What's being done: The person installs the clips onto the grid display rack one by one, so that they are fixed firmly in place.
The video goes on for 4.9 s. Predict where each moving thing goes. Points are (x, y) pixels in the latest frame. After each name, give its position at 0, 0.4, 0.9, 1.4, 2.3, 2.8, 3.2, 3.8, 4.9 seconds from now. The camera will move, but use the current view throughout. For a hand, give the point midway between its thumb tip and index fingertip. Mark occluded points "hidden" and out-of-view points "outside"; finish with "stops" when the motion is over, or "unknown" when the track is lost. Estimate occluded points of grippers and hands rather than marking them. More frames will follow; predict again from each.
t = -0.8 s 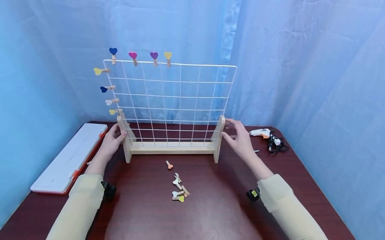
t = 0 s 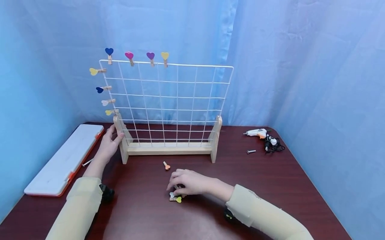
white heart clip: (172, 195) (171, 193) (173, 181) (187, 133) (192, 59) stops
right hand: (174, 192) (172, 193) (173, 186) (184, 128) (193, 50) (191, 54) (187, 72) (175, 163) (176, 174)

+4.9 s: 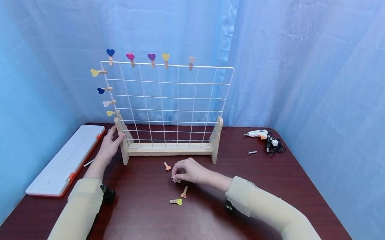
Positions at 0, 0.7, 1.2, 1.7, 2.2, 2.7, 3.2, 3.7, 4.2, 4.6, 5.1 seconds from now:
white heart clip: (174, 179) (203, 105) (212, 62) stops
white heart clip: (176, 180) (176, 180) (176, 180) (176, 180) (176, 180) (176, 180) (176, 180) (175, 180) (177, 180) (180, 172) (194, 143)
right hand: (177, 175) (203, 101) (214, 56) (212, 57) (215, 58) (197, 107) (178, 162) (174, 178) (176, 179) (180, 170) (195, 139)

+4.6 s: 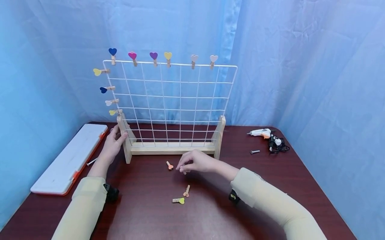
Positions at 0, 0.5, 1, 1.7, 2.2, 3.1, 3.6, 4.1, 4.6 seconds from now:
white heart clip: (183, 171) (196, 142) (220, 91) (230, 61) stops
orange heart clip: (187, 191) (187, 191) (187, 191) (187, 191) (187, 191) (187, 191) (186, 193) (190, 192) (196, 165)
right hand: (183, 170) (197, 139) (223, 86) (231, 55) (229, 56) (185, 165) (188, 195) (192, 192) (200, 162)

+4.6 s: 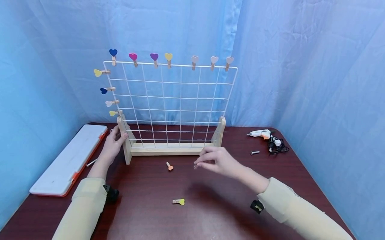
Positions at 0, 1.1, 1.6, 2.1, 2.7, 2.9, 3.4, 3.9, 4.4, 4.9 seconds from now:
orange heart clip: (196, 166) (242, 81) (238, 79) stops
yellow heart clip: (179, 201) (179, 201) (179, 201) (179, 201) (179, 201) (179, 201) (179, 201) (181, 193) (193, 159) (223, 123)
right hand: (200, 163) (250, 79) (245, 78) (239, 92) (183, 169) (181, 184) (184, 199) (186, 191) (200, 158) (229, 123)

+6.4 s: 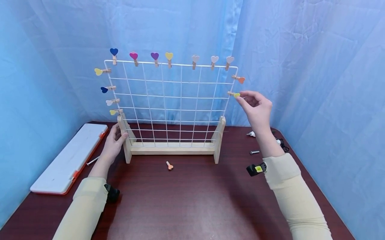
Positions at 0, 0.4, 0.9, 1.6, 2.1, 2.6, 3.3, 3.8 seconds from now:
orange heart clip: (170, 166) (170, 166) (170, 166) (168, 165) (169, 169) (190, 155) (234, 114) (232, 108)
right hand: (242, 96) (225, 116) (185, 154) (172, 165) (174, 168) (194, 152) (240, 112) (238, 107)

